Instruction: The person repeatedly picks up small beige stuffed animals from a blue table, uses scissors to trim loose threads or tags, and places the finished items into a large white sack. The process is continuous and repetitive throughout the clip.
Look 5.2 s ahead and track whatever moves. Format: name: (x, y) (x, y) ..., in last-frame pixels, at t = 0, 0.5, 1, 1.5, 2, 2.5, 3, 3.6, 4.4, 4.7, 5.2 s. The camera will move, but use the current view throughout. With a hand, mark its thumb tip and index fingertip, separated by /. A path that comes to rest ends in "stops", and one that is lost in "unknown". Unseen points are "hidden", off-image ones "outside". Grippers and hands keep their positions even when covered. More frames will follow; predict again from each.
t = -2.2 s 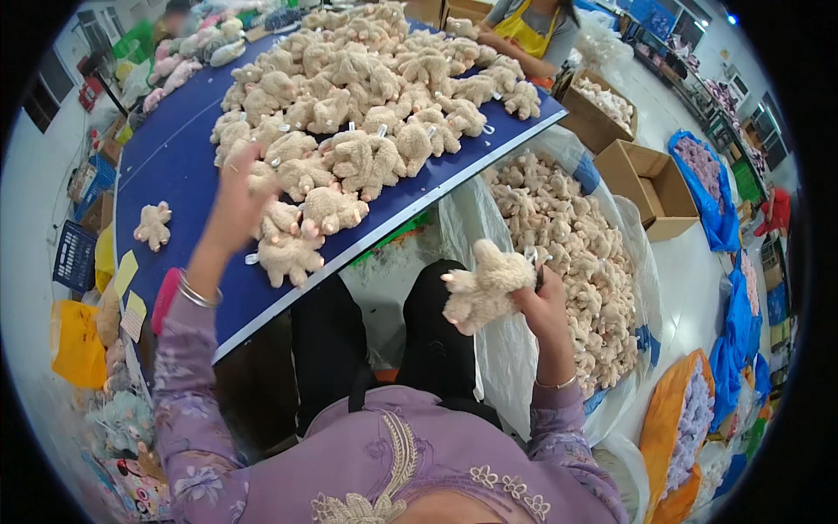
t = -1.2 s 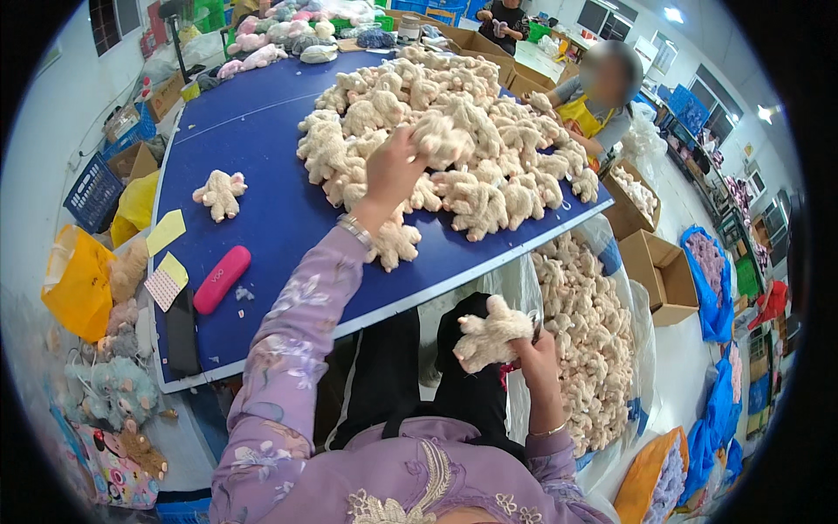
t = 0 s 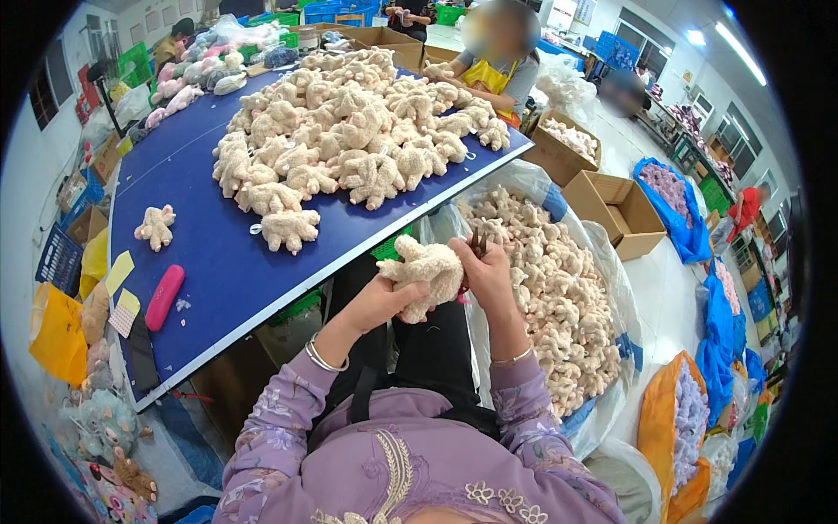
beige plush toy: (426, 275) (399, 288) (392, 292) (372, 270) (357, 250) (382, 260) (356, 256) (361, 261) (370, 268) (366, 268) (381, 275)
small thread scissors with pink cord: (478, 246) (466, 248) hidden hidden hidden hidden (395, 293) (393, 293) (402, 307) (410, 303) (424, 296)
left hand: (425, 288)/(431, 272) (388, 289)/(400, 287) (380, 296)/(405, 293) (364, 275)/(372, 268) (357, 258)/(378, 253) (373, 261)/(394, 257) (352, 256)/(370, 255) (364, 268)/(373, 254) (374, 268)/(372, 249) (379, 271)/(373, 250) (384, 278)/(393, 264)
right hand: (453, 242)/(454, 256) (451, 242)/(450, 257) (406, 305)/(407, 285) (414, 270)/(426, 263) (395, 280)/(406, 268) (391, 312)/(398, 301) (385, 300)/(395, 289) (384, 297)/(394, 289) (391, 311)/(401, 306) (405, 292)/(418, 287) (406, 297)/(418, 285)

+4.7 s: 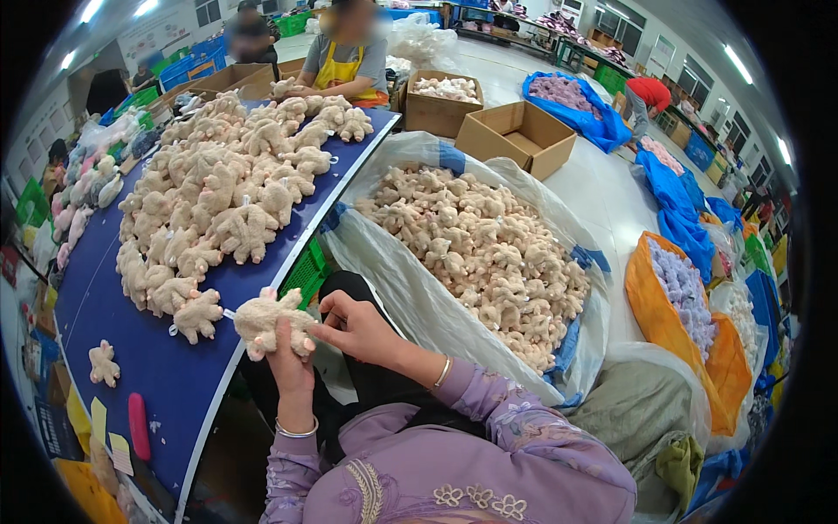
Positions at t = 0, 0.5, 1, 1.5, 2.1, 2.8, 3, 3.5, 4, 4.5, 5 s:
beige plush toy: (272, 324) (287, 325) (291, 322) (303, 315) (322, 316) (335, 299) (352, 291) (354, 276) (367, 277) (370, 280) (377, 281)
small thread scissors with pink cord: (325, 339) (333, 327) (334, 331) hidden hidden hidden hidden hidden (403, 274) (403, 282) (405, 283)
left hand: (286, 321)/(277, 300) (292, 326)/(298, 306) (305, 323)/(296, 306) (320, 317)/(307, 292) (344, 331)/(355, 334) (311, 322)/(325, 327) (319, 314)/(331, 316) (331, 301)/(334, 298) (356, 305)/(353, 302) (345, 280)/(345, 289) (362, 300)/(363, 294)
right hand: (314, 332)/(326, 319) (316, 336)/(323, 319) (322, 339)/(333, 337) (338, 327)/(347, 324) (349, 322)/(357, 322) (347, 322)/(344, 307) (350, 324)/(342, 297) (365, 304)/(375, 294) (392, 278)/(397, 267) (389, 281)/(396, 285) (395, 280)/(392, 274)

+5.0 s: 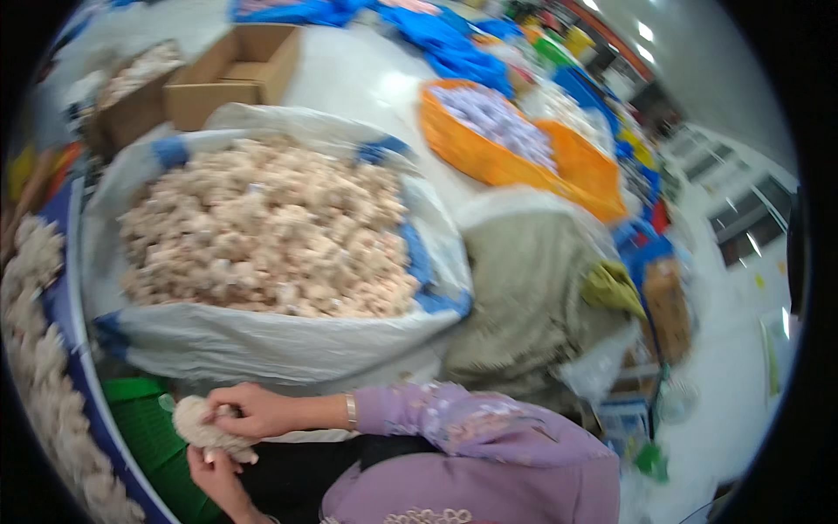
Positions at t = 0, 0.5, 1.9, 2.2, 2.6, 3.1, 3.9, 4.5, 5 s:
beige plush toy: (207, 427) (214, 456) outside outside outside outside (145, 326) hidden hidden
small thread scissors with pink cord: (228, 411) (232, 416) outside outside (227, 503) (206, 473) (244, 293) (215, 457) (235, 500)
left hand: (218, 448)/(212, 440) (225, 482)/(216, 484) outside outside outside outside unknown
right hand: (219, 423)/(209, 416) (227, 438)/(209, 432) outside outside (227, 518)/(226, 512) (203, 495)/(193, 488) (199, 326)/(186, 321) (214, 479)/(215, 475) (244, 523)/(225, 516)

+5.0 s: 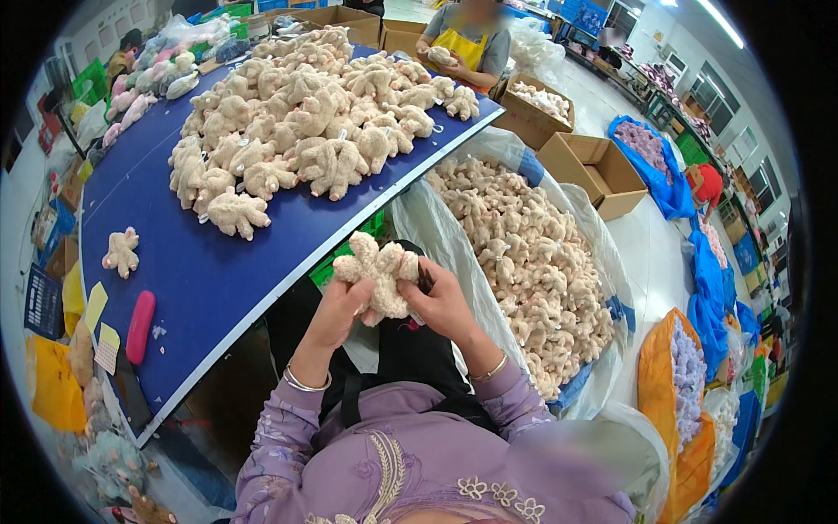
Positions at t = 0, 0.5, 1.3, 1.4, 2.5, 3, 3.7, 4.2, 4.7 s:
small thread scissors with pink cord: (424, 279) (429, 270) (453, 252) (453, 253) (483, 249) (412, 276) (424, 279) (419, 285) (452, 268)
beige plush toy: (377, 275) (374, 286) (394, 291) (395, 289) hidden hidden hidden hidden hidden
beige plush toy: (237, 214) (237, 214) (237, 214) (237, 214) (242, 213) (364, 275) (392, 327) (365, 290) (379, 285)
left hand: (364, 277)/(377, 267) (360, 269)/(370, 264) (371, 273)/(387, 266) (367, 271)/(386, 264) (246, 222)/(230, 200) (351, 290)/(355, 271) (396, 331)/(403, 304) (339, 270)/(362, 266) (337, 264)/(357, 265)
right hand: (397, 288)/(393, 273) (401, 277)/(397, 270) (428, 250)/(424, 260) (430, 250)/(424, 261) (461, 244)/(458, 244) (390, 281)/(384, 266) (394, 296)/(392, 283) (392, 284)/(392, 276) (425, 267)/(417, 268)

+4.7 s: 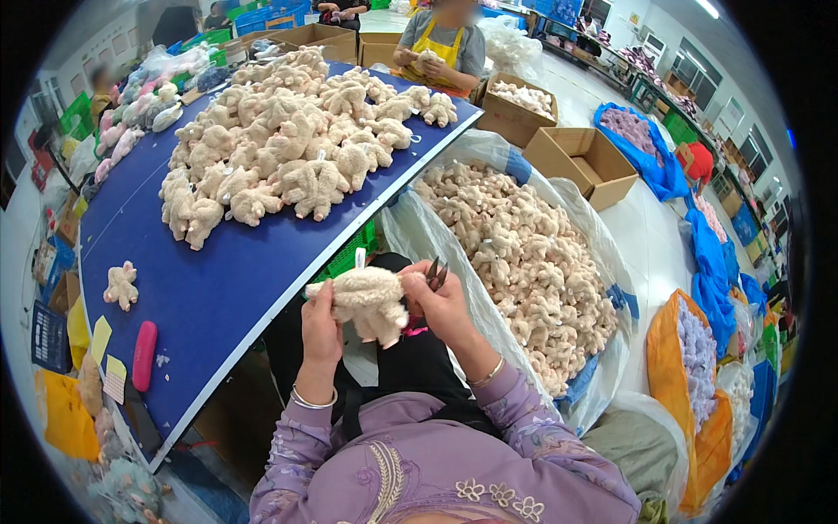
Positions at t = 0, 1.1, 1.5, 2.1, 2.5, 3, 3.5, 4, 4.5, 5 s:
small thread scissors with pink cord: (435, 276) (565, 238) (459, 263) (416, 285) (386, 268) (406, 274) (410, 260) hidden hidden hidden
beige plush toy: (365, 300) (524, 207) hidden hidden hidden hidden hidden hidden hidden hidden
beige plush toy: (200, 220) (200, 220) (203, 219) (194, 222) (313, 262) (336, 272) (345, 273) (349, 268) (354, 278) (359, 274)
left hand: (324, 283)/(344, 282) (262, 235)/(256, 232) (243, 235)/(225, 224) (207, 223)/(196, 217) (306, 254)/(316, 247) (339, 266)/(344, 261) (343, 269)/(350, 263) (336, 279)/(338, 265) (338, 270)/(337, 262) (345, 273)/(342, 265)
right hand: (408, 278)/(401, 280) (535, 226)/(537, 216) (434, 265)/(431, 264) (394, 290)/(393, 293) (363, 276)/(361, 265) (370, 280)/(376, 268) (387, 267)/(383, 273) (361, 288)/(364, 289) (369, 305)/(374, 304) (362, 302)/(369, 303)

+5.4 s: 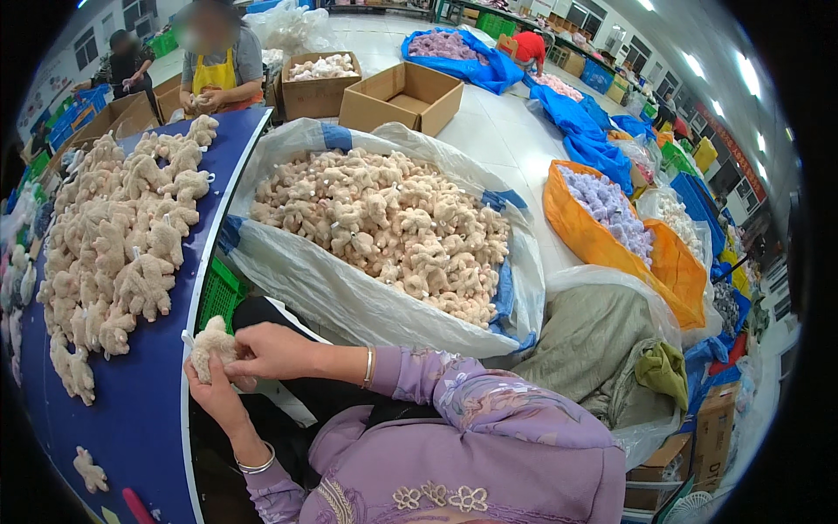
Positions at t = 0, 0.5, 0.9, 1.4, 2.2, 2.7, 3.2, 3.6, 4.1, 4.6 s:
small thread scissors with pink cord: hidden hidden hidden (242, 347) (256, 321) (256, 327) (244, 355) (264, 301) (268, 313) (298, 255)
beige plush toy: (216, 352) (216, 361) (223, 369) (232, 376) (240, 359) (223, 358) (226, 356) (233, 361) (258, 360) hidden
left hand: (212, 351)/(207, 346) (205, 359)/(204, 347) (204, 363)/(209, 354) (205, 364)/(218, 358) (236, 369)/(221, 348) (227, 372)/(207, 350) (237, 382)/(217, 358) (238, 384)/(215, 360) (246, 376)/(226, 348) (165, 291)/(142, 278)
right hand: (236, 362)/(245, 360) (230, 371)/(244, 366) (231, 373)/(243, 371) (234, 365)/(246, 375) (241, 340)/(245, 345) (255, 330)/(264, 331) (245, 362)/(266, 355) (250, 287)/(249, 309) (260, 317)/(262, 315) (287, 261)/(283, 269)

